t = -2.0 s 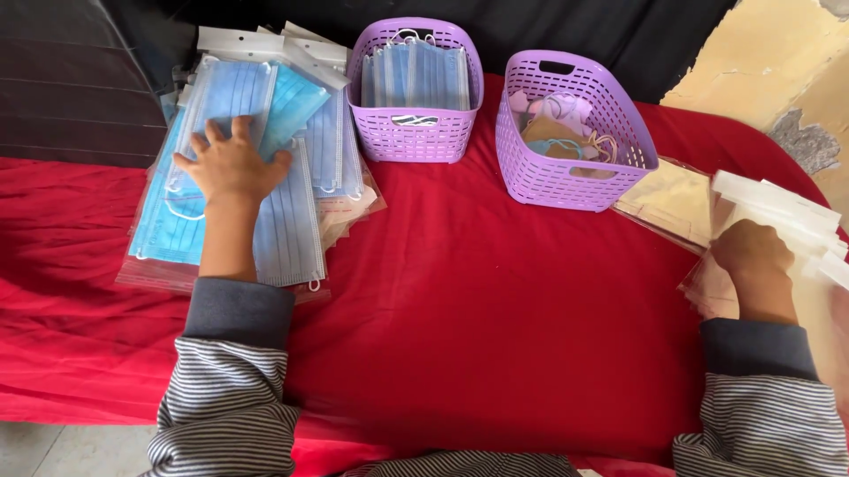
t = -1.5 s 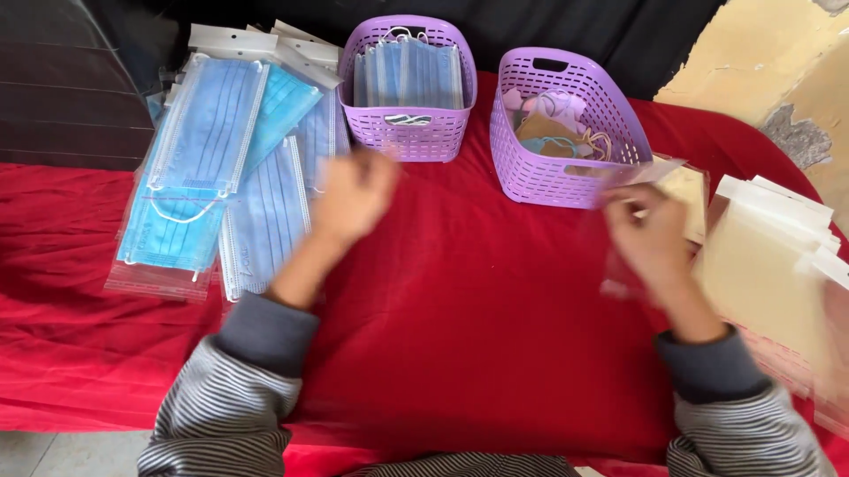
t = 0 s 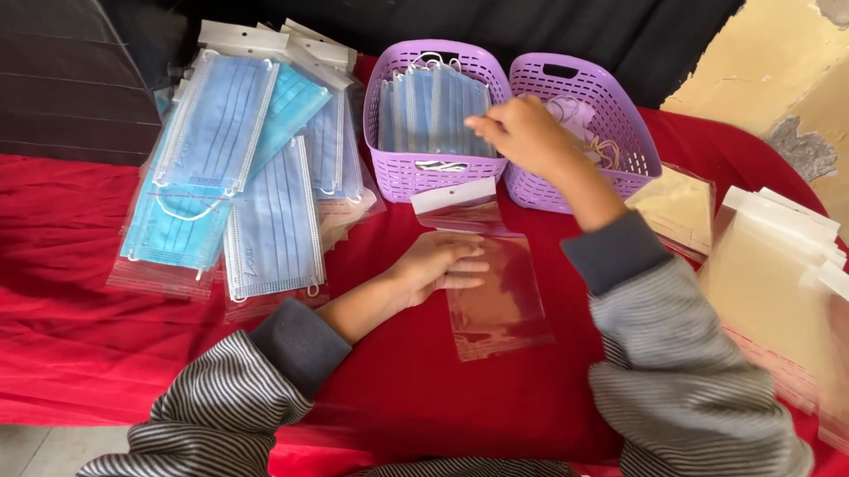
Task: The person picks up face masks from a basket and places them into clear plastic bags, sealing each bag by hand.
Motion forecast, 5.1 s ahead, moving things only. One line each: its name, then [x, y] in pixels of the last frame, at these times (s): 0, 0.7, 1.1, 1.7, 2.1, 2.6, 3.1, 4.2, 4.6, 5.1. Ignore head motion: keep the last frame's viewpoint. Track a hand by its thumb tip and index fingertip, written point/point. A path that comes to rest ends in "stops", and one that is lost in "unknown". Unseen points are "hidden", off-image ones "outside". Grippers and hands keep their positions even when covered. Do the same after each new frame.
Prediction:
clear plastic bag with white header: [486, 272] [484, 272] [484, 270] [462, 277] [459, 265] [454, 265] [454, 267] [447, 263] [446, 258] [446, 254]
light blue face mask: [440, 110] [455, 103] [451, 117] [459, 210] [481, 259] [480, 256] [490, 263] [487, 280] [483, 262] [495, 269]
left hand: [477, 247]/[479, 242] [475, 242]/[479, 238] [474, 243]/[480, 238] [461, 230]/[468, 225] [468, 226]/[472, 230] [467, 226]/[470, 230] [471, 229]/[474, 229] [462, 225]/[467, 227] [454, 224]/[463, 222] [444, 213]/[453, 207]
right hand: [471, 130]/[482, 144] [446, 154]/[443, 123] [460, 114]/[462, 118] [476, 271]/[472, 268] [479, 215]/[487, 143] [501, 158]/[503, 144] [486, 204]/[495, 182] [478, 194]/[480, 192] [508, 182]/[508, 176] [514, 231]/[517, 211]

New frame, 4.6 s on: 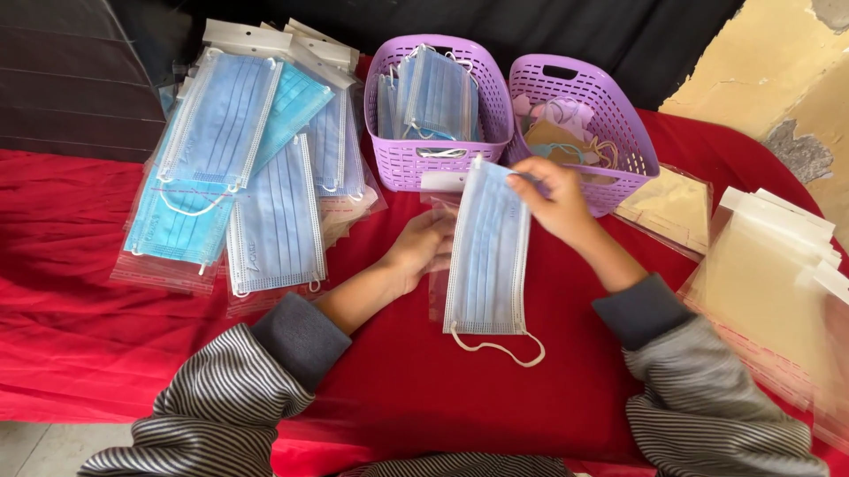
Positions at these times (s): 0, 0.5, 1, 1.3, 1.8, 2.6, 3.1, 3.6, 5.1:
clear plastic bag with white header: [448, 252] [448, 248] [474, 249] [474, 242] [473, 230] [479, 234] [481, 229] [480, 204] [473, 183]
light blue face mask: [488, 248] [496, 251] [552, 290] [560, 348] [531, 321] [514, 294] [506, 265] [491, 215] [483, 192]
left hand: [456, 219]/[465, 218] [446, 208]/[455, 203] [476, 236]/[473, 219] [471, 218]/[463, 203] [471, 209]/[460, 195] [479, 231]/[475, 197] [478, 226]/[474, 210] [492, 242]/[489, 226] [509, 259]/[510, 244]
right hand: [510, 178]/[510, 172] [516, 226]/[519, 206] [562, 245]/[551, 232] [535, 314]/[521, 297] [520, 282]/[515, 269] [526, 264]/[549, 243] [535, 292]/[566, 240] [536, 280]/[569, 231] [533, 268]/[558, 231]

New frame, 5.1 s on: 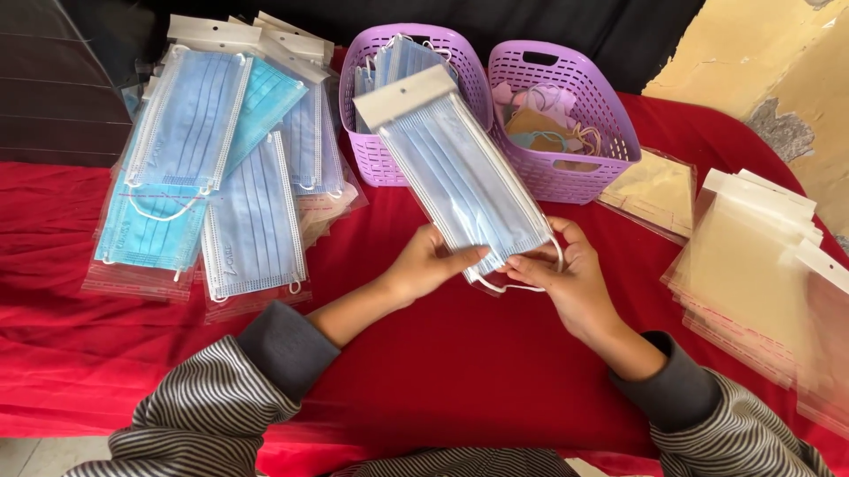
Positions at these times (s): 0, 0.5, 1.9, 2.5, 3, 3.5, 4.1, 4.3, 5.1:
clear plastic bag with white header: [451, 176] [438, 177] [466, 189] [489, 208] [493, 199] [502, 198] [513, 196] [487, 186] [251, 102]
light blue face mask: [462, 186] [446, 180] [470, 194] [493, 212] [492, 205] [501, 208] [511, 200] [486, 191] [252, 106]
clear plastic bag with white header: hidden hidden hidden hidden hidden hidden [746, 265] [746, 265] [717, 240]
left hand: [489, 252]/[490, 237] [472, 228]/[471, 218] [486, 259]/[483, 246] [517, 305]/[507, 233] [494, 273]/[497, 272] [486, 260]/[485, 269] [476, 229]/[449, 197] [455, 219]/[456, 193] [262, 110]/[241, 111]
right hand: [514, 260]/[538, 222] [544, 259]/[518, 236] [526, 249]/[529, 260] [527, 254]/[536, 251] [502, 278]/[522, 246] [489, 272]/[484, 262] [502, 273]/[504, 246] [502, 265]/[507, 233] [690, 256]/[731, 241]

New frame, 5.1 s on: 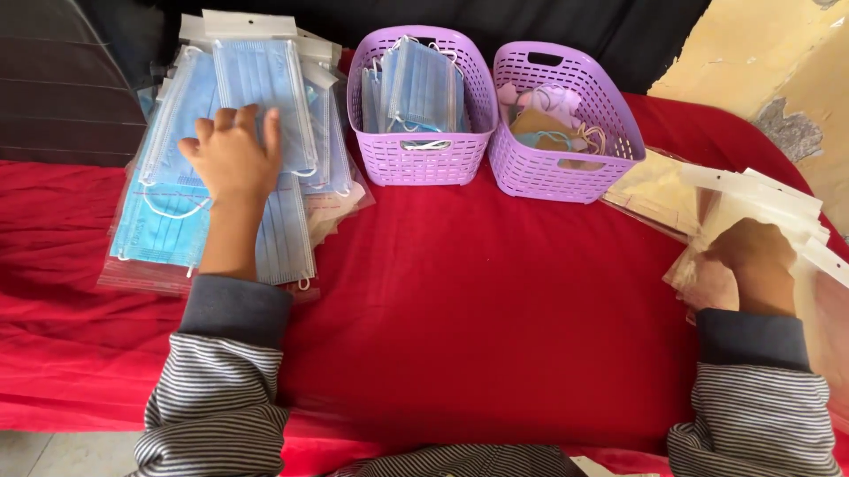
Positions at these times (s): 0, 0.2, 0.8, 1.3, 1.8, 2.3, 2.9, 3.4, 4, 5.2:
clear plastic bag with white header: [723, 238] [724, 235] [505, 252] [473, 250] [470, 267] [465, 268] [469, 265] [455, 264] [480, 220] [470, 214]
light blue face mask: [423, 86] [423, 86] [423, 86] [423, 86] [425, 84] [423, 84] [421, 69] [477, 124] [497, 246] [592, 243]
left hand: [274, 111]/[253, 112] [279, 111]/[251, 121] [498, 243]/[497, 210] [470, 251]/[451, 210] [470, 255]/[481, 232] [471, 255]/[476, 232] [477, 251]/[479, 232] [465, 239]/[473, 202] [486, 232]/[484, 250] [465, 228]/[453, 147]
right hand: [696, 254]/[737, 239] [722, 229]/[729, 231] [494, 247]/[486, 238] [469, 73]/[461, 72] [451, 117]/[475, 101] [440, 112]/[470, 100] [452, 93]/[462, 85] [529, 162]/[534, 149] [563, 196]/[594, 144] [635, 193]/[632, 187]

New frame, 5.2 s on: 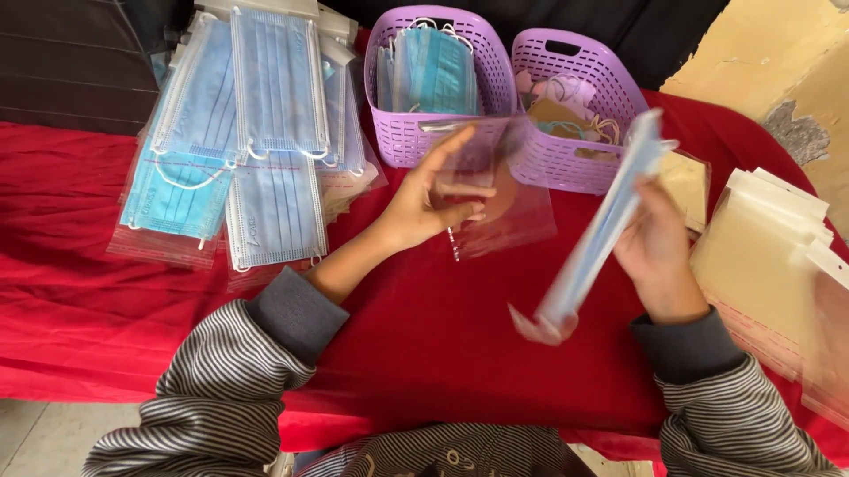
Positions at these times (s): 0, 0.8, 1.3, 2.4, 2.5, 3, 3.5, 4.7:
clear plastic bag with white header: [488, 188] [461, 161] [473, 151] [483, 194] [483, 194] [490, 197] [463, 166] [480, 123]
light blue face mask: [600, 225] [545, 269] [514, 286] [519, 263] [515, 265] [516, 236] [492, 192] [492, 144]
left hand: [476, 207]/[469, 126] [471, 180]/[439, 108] [482, 193]/[453, 118] [498, 230]/[425, 136] [494, 230]/[423, 135] [488, 211]/[451, 126] [468, 182]/[427, 109] [505, 228]/[506, 164]
right hand: [641, 182]/[638, 176] [558, 210]/[564, 203] [527, 225]/[517, 216] [540, 225]/[573, 208] [531, 244]/[557, 210] [539, 244]/[575, 205] [533, 244]/[530, 234] [534, 237]/[533, 246]

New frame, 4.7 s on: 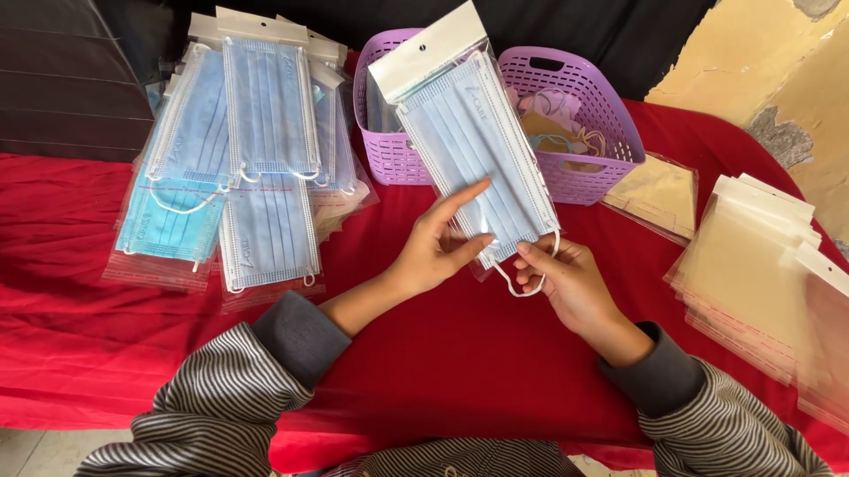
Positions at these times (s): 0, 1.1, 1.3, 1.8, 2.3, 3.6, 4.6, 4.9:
clear plastic bag with white header: [464, 139] [449, 164] [456, 168] [453, 176] [453, 172] [487, 189] [488, 191] [477, 189]
light blue face mask: [478, 159] [460, 175] [463, 183] [459, 183] [458, 176] [491, 199] [488, 191] [479, 190]
left hand: [493, 241]/[490, 179] [472, 222]/[453, 157] [476, 229]/[463, 163] [482, 249]/[473, 179] [474, 233]/[466, 168] [527, 292]/[510, 218] [487, 243]/[494, 241] [490, 239]/[496, 239]
right hand: [523, 248]/[524, 257] [527, 250]/[536, 223] [514, 258]/[518, 239] [508, 248]/[514, 250] [533, 264]/[535, 260] [541, 241]/[552, 252] [508, 262]/[515, 263] [514, 243]/[515, 226]

